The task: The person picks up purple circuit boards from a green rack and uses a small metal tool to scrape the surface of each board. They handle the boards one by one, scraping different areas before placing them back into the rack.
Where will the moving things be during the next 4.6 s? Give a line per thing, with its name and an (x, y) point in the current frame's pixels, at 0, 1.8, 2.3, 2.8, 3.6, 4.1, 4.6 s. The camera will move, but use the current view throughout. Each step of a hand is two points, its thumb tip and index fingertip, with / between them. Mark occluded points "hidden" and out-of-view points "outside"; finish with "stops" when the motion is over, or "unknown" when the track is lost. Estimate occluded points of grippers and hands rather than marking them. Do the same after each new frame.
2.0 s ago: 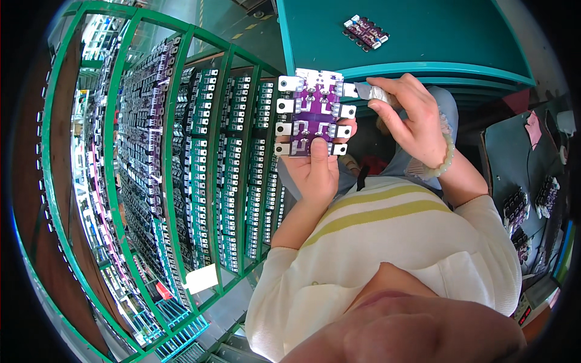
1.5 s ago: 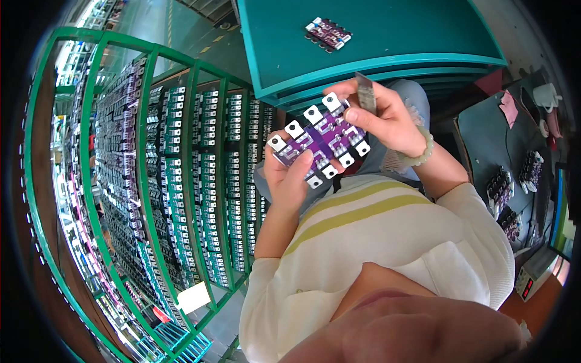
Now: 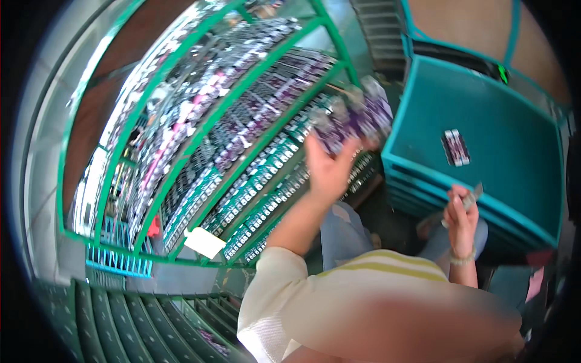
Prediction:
purple circuit board: (456, 147) (456, 147) (456, 147) (455, 148) (412, 197) (406, 201) (417, 204)
small metal scraper blade: (471, 198) (458, 220) (459, 215) (454, 212) (442, 204) (450, 203) (460, 210)
right hand: (458, 199)/(455, 188) (452, 214)/(449, 210) (450, 210)/(448, 207) (446, 163)/(467, 153) (426, 229)/(431, 188) (442, 196)/(426, 202) (449, 202)/(433, 203)

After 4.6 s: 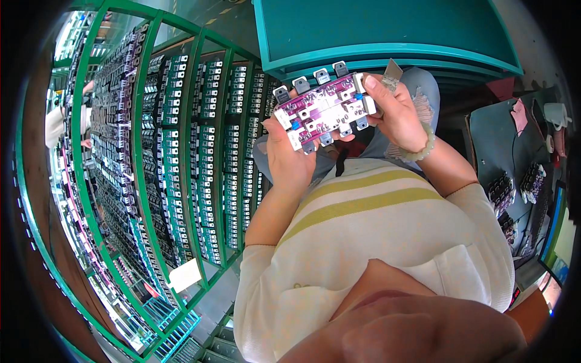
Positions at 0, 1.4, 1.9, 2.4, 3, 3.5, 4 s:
purple circuit board: (324, 107) (338, 89) (329, 94) (327, 95) (342, 107) (342, 107) (326, 96)
small metal scraper blade: (390, 79) (408, 71) (408, 72) (390, 65) (389, 57) (388, 59) (396, 79)
left hand: (260, 120)/(300, 85) (258, 103)/(300, 67) (248, 115)/(284, 77) (262, 99)/(297, 73) (270, 102)/(306, 83) (271, 101)/(305, 81) (260, 104)/(299, 76)
right hand: (369, 77)/(349, 88) (386, 67)/(362, 72) (384, 73)/(372, 88) (370, 66)/(349, 70) (368, 60)/(359, 74) (367, 61)/(357, 75) (373, 82)/(360, 89)

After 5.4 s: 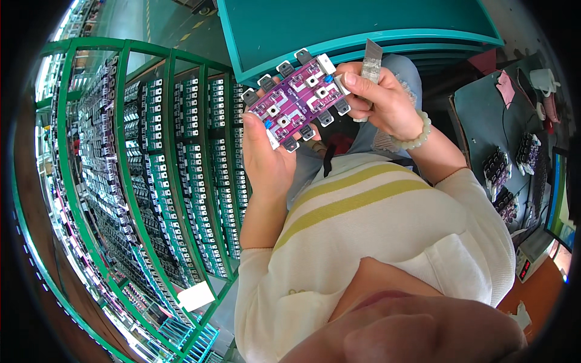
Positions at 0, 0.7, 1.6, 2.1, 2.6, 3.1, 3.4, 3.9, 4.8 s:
purple circuit board: (295, 100) (295, 106) (311, 111) (318, 118) (319, 121) (310, 120) (302, 114) (309, 109) (282, 99)
left hand: (235, 114)/(274, 81) (280, 134)/(273, 99) (265, 132)/(261, 90) (266, 125)/(278, 95) (267, 124)/(285, 97) (256, 120)/(275, 96) (244, 111)/(265, 86) (249, 108)/(273, 81) (270, 121)/(231, 101)
right hand: (348, 76)/(335, 85) (362, 63)/(320, 82) (349, 76)/(324, 65) (354, 81)/(328, 68) (354, 85)/(328, 73) (345, 84)/(323, 73) (341, 80)/(317, 71) (346, 70)/(320, 65) (346, 71)/(313, 69)

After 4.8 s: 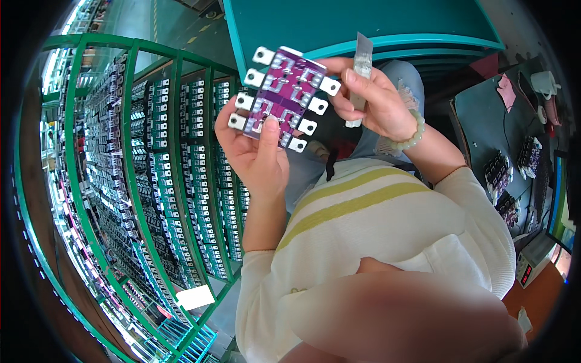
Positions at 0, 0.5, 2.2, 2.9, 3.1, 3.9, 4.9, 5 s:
purple circuit board: (285, 98) (289, 110) (269, 177) (180, 188) (133, 168) hidden hidden hidden
small metal scraper blade: (361, 69) (366, 69) (318, 133) (228, 199) (177, 169) hidden hidden hidden
left hand: (274, 120)/(236, 100) (297, 129)/(265, 120) (287, 197)/(238, 185) (190, 192)/(178, 185) (148, 175)/(133, 176) unknown
right hand: (346, 72)/(316, 71) (332, 81)/(318, 82) (296, 153)/(295, 152) (217, 189)/(193, 196) (166, 160)/(136, 173) unknown

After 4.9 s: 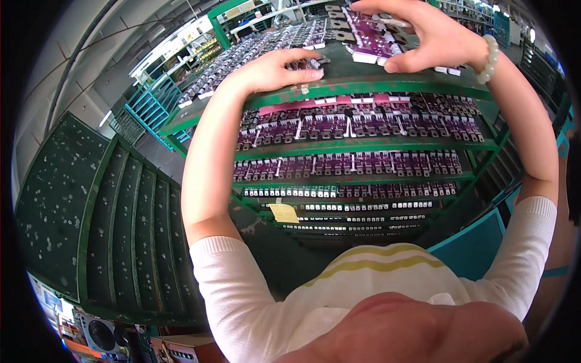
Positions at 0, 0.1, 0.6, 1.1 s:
purple circuit board: (306, 64) (291, 66) (275, 66) (277, 62)
purple circuit board: (368, 34) (357, 37) (325, 58) (320, 56)
small metal scraper blade: (395, 24) (379, 21) (333, 46) (326, 43)
left hand: (317, 78)/(316, 58) (300, 80)/(306, 59) (280, 80)/(289, 58) (279, 74)/(287, 55)
right hand: (395, 70)/(364, 7) (378, 62)/(354, 13) (336, 69)/(329, 43) (330, 67)/(322, 45)

